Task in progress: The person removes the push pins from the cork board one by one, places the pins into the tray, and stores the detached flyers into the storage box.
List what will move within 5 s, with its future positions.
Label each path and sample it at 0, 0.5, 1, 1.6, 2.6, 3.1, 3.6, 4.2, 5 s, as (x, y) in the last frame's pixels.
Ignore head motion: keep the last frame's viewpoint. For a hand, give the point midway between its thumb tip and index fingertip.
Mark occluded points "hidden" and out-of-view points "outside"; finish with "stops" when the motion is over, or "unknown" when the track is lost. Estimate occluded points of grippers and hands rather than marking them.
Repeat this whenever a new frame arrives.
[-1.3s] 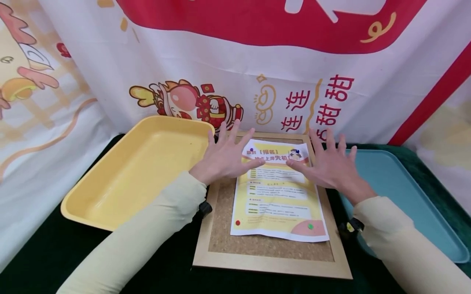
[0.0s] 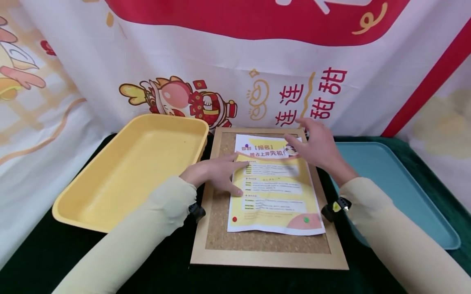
right hand: (285, 129) (267, 131) (252, 138) (246, 144) stops

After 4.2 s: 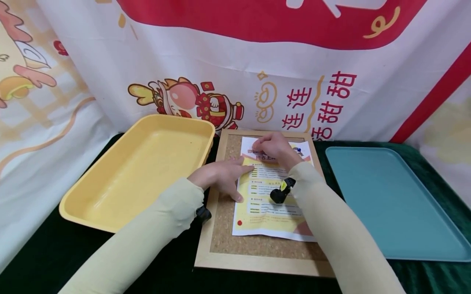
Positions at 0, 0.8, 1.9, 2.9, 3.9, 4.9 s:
purple push pin: (254, 150) (256, 150) hidden (314, 140) hidden hidden
right hand: (250, 147) (252, 148) (270, 148) (309, 137) (343, 142) (343, 155)

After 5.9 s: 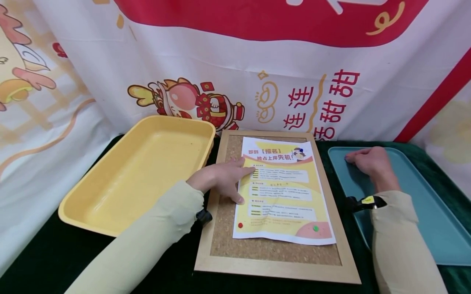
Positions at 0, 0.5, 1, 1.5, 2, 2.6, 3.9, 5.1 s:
right hand: (345, 156) (347, 155) (342, 141) (324, 135) (306, 142) (300, 147) (296, 149) (296, 150)

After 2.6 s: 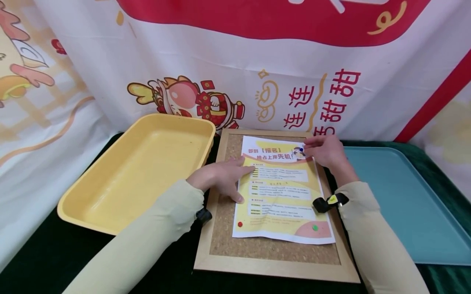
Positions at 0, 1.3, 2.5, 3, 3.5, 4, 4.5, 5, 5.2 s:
blue push pin: (301, 149) (301, 150) (298, 150) (298, 149) (298, 149) (299, 149) (301, 149) (307, 144) (308, 143)

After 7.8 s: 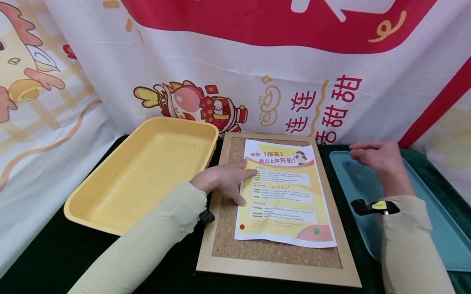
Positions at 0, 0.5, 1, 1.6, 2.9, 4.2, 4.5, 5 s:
blue push pin: (350, 151) (354, 152) (359, 156) (357, 165) stops
right hand: (349, 147) (354, 150) (359, 153) (359, 161) (357, 163) (356, 163) (356, 161) (344, 149)

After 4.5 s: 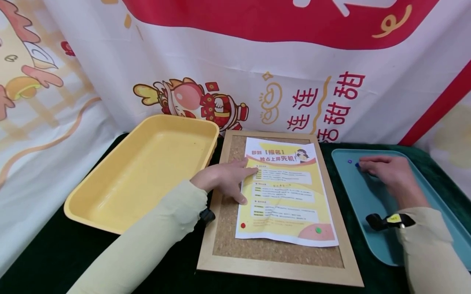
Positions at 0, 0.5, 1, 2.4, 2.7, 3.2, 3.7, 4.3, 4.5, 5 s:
right hand: (358, 159) (346, 147) (324, 145) (274, 176) (266, 184) (254, 198) (244, 215) (241, 225) (241, 225) (240, 228)

